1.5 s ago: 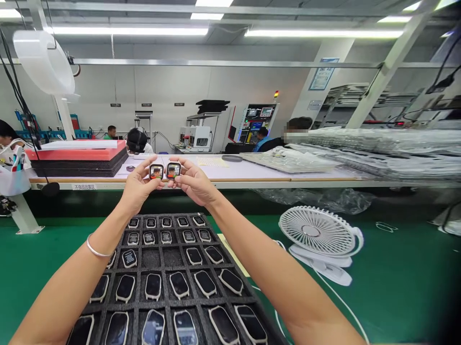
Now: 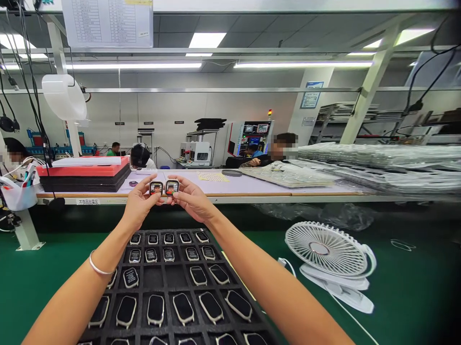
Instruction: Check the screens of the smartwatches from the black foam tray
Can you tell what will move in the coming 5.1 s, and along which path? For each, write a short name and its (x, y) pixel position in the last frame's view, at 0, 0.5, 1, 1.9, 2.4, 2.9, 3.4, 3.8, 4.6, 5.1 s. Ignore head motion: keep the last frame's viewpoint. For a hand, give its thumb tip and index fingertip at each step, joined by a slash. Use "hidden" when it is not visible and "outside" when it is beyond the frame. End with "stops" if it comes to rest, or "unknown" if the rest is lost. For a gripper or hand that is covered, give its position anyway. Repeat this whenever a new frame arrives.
silver square smartwatch: (156, 188) (153, 240) (153, 245) (154, 246) (151, 243) (152, 242) (153, 242) (154, 245) (155, 248) (154, 243)
silver square smartwatch: (172, 187) (169, 238) (169, 244) (170, 246) (171, 241) (170, 241) (170, 241) (170, 244) (171, 247) (170, 242)
left hand: (165, 194)/(157, 174) (160, 248)/(156, 224) (160, 249)/(157, 233) (157, 252)/(156, 233) (155, 253)/(151, 229) (157, 253)/(153, 228) (159, 250)/(155, 230) (158, 247)/(156, 232) (158, 243)/(157, 236) (158, 249)/(156, 230)
right hand: (172, 196)/(169, 178) (172, 250)/(165, 227) (169, 248)/(164, 235) (171, 256)/(166, 237) (172, 252)/(168, 231) (171, 252)/(166, 232) (169, 251)/(165, 232) (169, 248)/(166, 234) (170, 241)/(166, 238) (168, 251)/(166, 233)

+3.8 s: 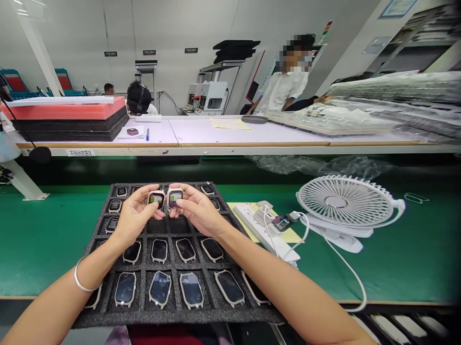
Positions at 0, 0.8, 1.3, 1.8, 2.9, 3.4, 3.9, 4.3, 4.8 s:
right hand: (174, 203)/(170, 188) (175, 196)/(171, 192) (173, 206)/(170, 187) (177, 192)/(170, 191) (175, 198)/(171, 194) (174, 206)/(170, 190) (174, 205)/(172, 192) (173, 203)/(171, 195) (172, 209)/(172, 191)

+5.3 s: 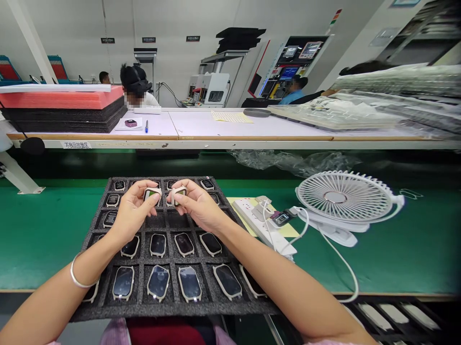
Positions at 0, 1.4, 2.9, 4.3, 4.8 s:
silver square smartwatch: (153, 196) (155, 192) (156, 205) (156, 219) (156, 219)
silver square smartwatch: (178, 196) (175, 191) (176, 202) (178, 220) (178, 220)
silver square smartwatch: hidden hidden hidden (171, 194) (144, 196)
silver square smartwatch: hidden hidden hidden (207, 205) (164, 199)
left hand: (161, 194)/(156, 187) (158, 194)/(155, 178) (161, 217)/(159, 202) (182, 192)/(173, 190) (150, 198)/(147, 190)
right hand: (173, 195)/(172, 189) (174, 196)/(171, 181) (175, 215)/(168, 195) (201, 203)/(200, 202) (165, 203)/(158, 193)

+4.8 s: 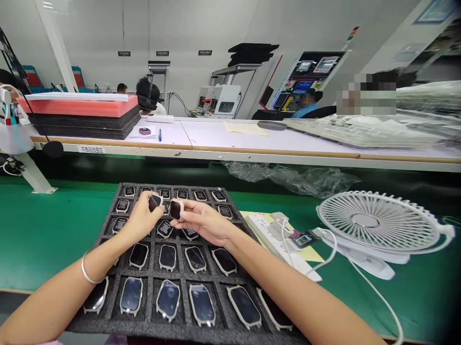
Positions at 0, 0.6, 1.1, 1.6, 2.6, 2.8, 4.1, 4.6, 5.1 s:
silver square smartwatch: (155, 203) (156, 208) (157, 209) (159, 208) (159, 208) (159, 208) (158, 206) (157, 207) (166, 208)
left hand: (161, 206)/(158, 198) (163, 213)/(160, 200) (165, 214)/(163, 201) (166, 212)/(163, 201) (168, 213)/(164, 201) (167, 212)/(165, 201) (171, 209)/(164, 200) (161, 196)/(160, 201) (169, 217)/(167, 198)
right hand: (178, 213)/(170, 201) (182, 216)/(170, 202) (183, 217)/(170, 203) (184, 216)/(171, 203) (184, 217)/(172, 203) (184, 218)/(171, 204) (183, 213)/(171, 204) (187, 198)/(178, 199) (184, 216)/(179, 199)

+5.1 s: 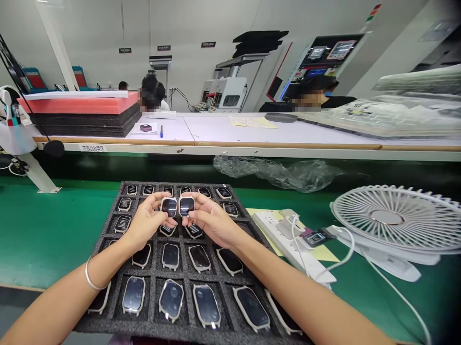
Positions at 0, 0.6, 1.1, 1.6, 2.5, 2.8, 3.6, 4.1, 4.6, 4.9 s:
silver square smartwatch: (169, 206) (158, 205) (158, 206) (159, 205) stops

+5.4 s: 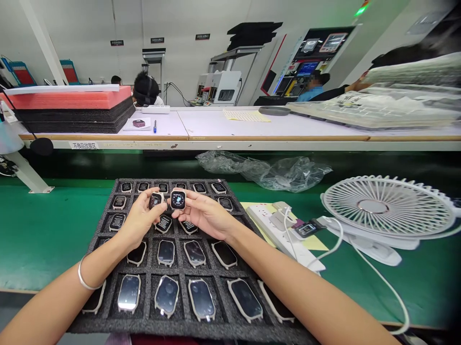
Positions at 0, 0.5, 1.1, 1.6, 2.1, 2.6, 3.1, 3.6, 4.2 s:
silver square smartwatch: (156, 200) (162, 203) stops
left hand: (166, 202)/(159, 188) (164, 205)/(161, 191) (166, 210)/(163, 196) stops
right hand: (182, 199)/(173, 190) (182, 206)/(176, 193) (179, 207)/(175, 195) (179, 213)/(174, 195) (181, 203)/(177, 195) (179, 205)/(177, 196) (182, 214)/(176, 196) (180, 209)/(176, 196) (178, 212)/(176, 196)

